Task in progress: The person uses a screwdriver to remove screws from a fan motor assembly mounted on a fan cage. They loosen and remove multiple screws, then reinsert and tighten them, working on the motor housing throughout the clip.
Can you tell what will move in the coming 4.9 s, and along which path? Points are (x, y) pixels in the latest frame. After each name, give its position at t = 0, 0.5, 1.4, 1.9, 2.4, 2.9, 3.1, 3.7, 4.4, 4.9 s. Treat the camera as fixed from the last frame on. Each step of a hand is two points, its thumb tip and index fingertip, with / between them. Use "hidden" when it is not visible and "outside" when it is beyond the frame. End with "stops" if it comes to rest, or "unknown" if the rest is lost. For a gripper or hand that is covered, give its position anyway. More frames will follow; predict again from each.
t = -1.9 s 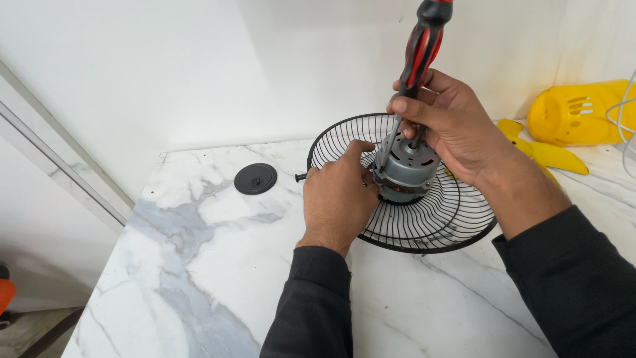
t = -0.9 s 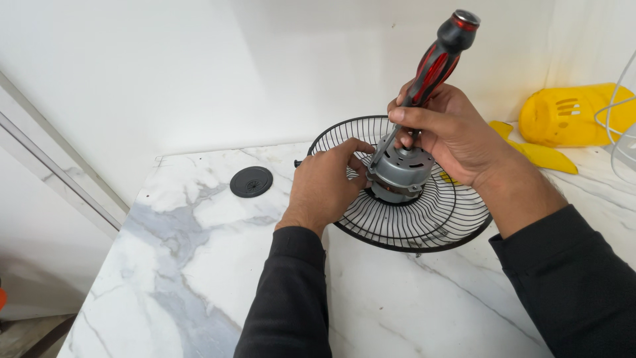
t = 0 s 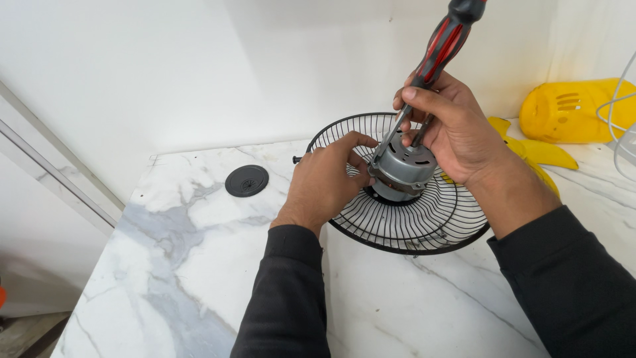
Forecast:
red and black screwdriver: (430, 70) (454, 64) (459, 68) (458, 70) (445, 65) (469, 103) (473, 97) (478, 97) (484, 76) (478, 73)
silver fan motor: (402, 169) (401, 162) (396, 163) (393, 166) stops
black wire fan cage: (399, 189) (399, 189) (385, 186) (384, 187) (384, 187) (363, 187) stops
left hand: (369, 182)/(371, 149) (365, 168)/(363, 140) (365, 162)/(362, 134) (361, 168)/(361, 137) (350, 165)/(356, 145) (367, 150)/(366, 127) (364, 148)/(364, 127) (364, 149)/(359, 126) stops
right hand: (408, 93)/(412, 92) (443, 67)/(441, 78) (439, 81)/(427, 64) (418, 84)/(407, 74) (432, 69)/(410, 76) (473, 82)/(450, 93) (476, 78)/(451, 89) (491, 78)/(459, 87) (476, 64)/(455, 70) (478, 69)/(446, 61)

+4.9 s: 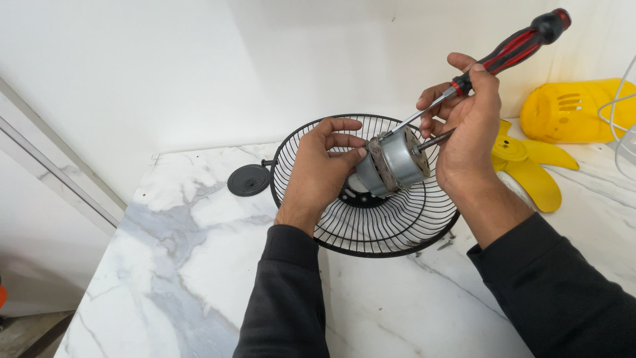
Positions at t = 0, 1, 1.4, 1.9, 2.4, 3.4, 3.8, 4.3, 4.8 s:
red and black screwdriver: (480, 73) (481, 75) (476, 74) (473, 71) (467, 69) (458, 64) (453, 66) (467, 75) (468, 78)
silver fan motor: (392, 162) (390, 161) (389, 162) (388, 162) (386, 161) (381, 157) (378, 171) stops
left hand: (361, 153)/(359, 128) (361, 148)/(359, 129) (360, 149)/(359, 131) (359, 149)/(359, 132) (353, 149)/(357, 135) (349, 141)/(350, 123) (343, 152)/(343, 136) (347, 150)/(354, 135) (348, 149)/(349, 135)
right hand: (480, 69)/(447, 60) (471, 76)/(482, 47) (480, 69)/(480, 43) (474, 66)/(479, 41) (460, 71)/(472, 37) (457, 61)/(449, 46) (417, 71)/(441, 45) (445, 73)/(470, 46) (452, 83)/(471, 40)

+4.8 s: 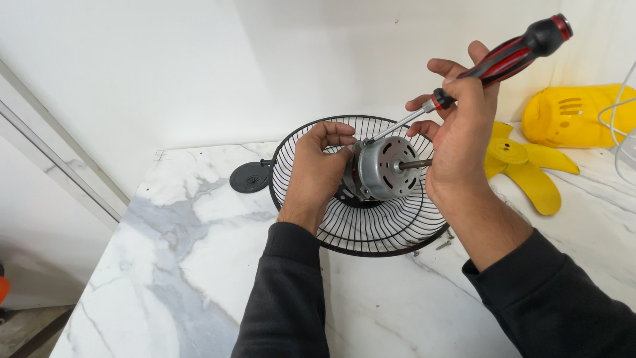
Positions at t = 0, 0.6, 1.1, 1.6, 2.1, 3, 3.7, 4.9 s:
red and black screwdriver: (469, 82) (453, 79) (442, 77) (441, 89) (428, 102) (426, 108) (431, 109) (446, 136)
silver fan motor: (383, 169) (379, 165) (377, 164) stops
left hand: (351, 149)/(353, 135) (344, 150)/(345, 139) (340, 154)/(341, 141) (340, 155)/(340, 143) (334, 150)/(337, 144) (342, 143)/(336, 146) (344, 142)/(344, 149) (357, 137)/(341, 132)
right hand: (453, 87)/(473, 45) (424, 85)/(458, 52) (413, 83)/(443, 53) (422, 79)/(431, 56) (418, 88)/(412, 78) (419, 88)/(405, 87) (433, 82)/(412, 90) (447, 101)/(431, 113)

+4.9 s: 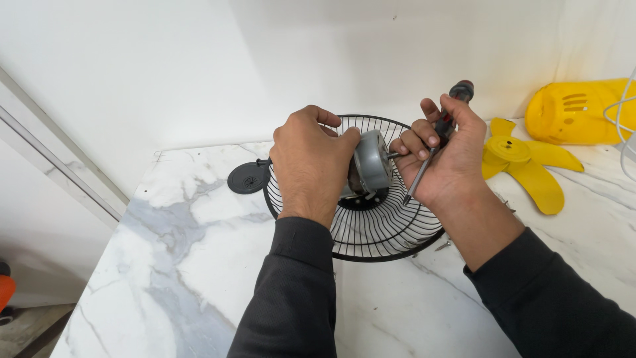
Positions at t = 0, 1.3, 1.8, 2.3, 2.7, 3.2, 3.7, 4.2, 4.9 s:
red and black screwdriver: (442, 131) (443, 125) (448, 127) (451, 121) (447, 111) (445, 103) stops
left hand: (351, 135)/(335, 129) (354, 137)/(349, 134) (339, 149)/(352, 137) (321, 159)/(351, 134) (329, 153)/(352, 137) (344, 142)/(348, 140) (356, 135)/(338, 127) (354, 135)/(340, 140) (338, 127)/(340, 139)
right hand: (443, 95)/(427, 108) (473, 94)/(437, 109) (480, 103)/(442, 108) (483, 99)/(450, 111) (452, 89)/(443, 98) (448, 84)/(439, 94) (444, 89)/(434, 91) stops

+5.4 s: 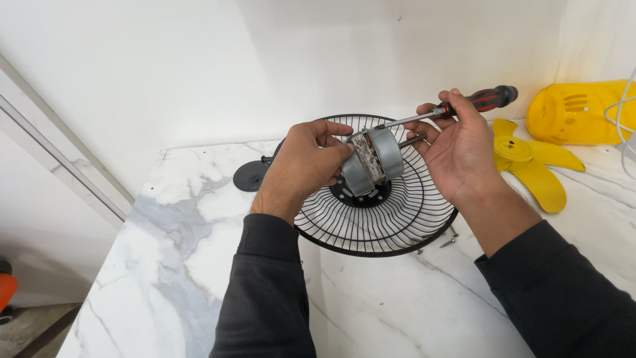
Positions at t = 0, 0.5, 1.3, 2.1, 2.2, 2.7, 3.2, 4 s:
red and black screwdriver: (449, 108) (447, 107) (448, 90) (442, 86) (443, 93) stops
left hand: (348, 149)/(348, 137) (346, 147)/(350, 135) (345, 147)/(346, 131) (339, 148)/(336, 126) (340, 147)/(335, 125) (341, 149)/(336, 128) (339, 145)/(341, 127) (338, 150)/(337, 131)
right hand: (456, 91)/(443, 99) (453, 89)/(440, 100) (447, 84)/(440, 72) (435, 80)/(438, 78) (439, 78)/(435, 88) (443, 78)/(434, 79) (444, 84)/(431, 77) (435, 86)/(432, 76)

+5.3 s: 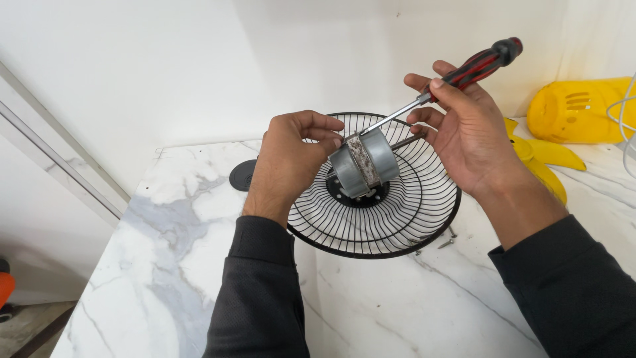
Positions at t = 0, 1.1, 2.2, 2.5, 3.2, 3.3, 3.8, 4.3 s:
right hand: (438, 85)/(438, 66) (434, 84)/(430, 68) (436, 82)/(429, 67) (439, 84)/(427, 64) (435, 85)/(424, 69) stops

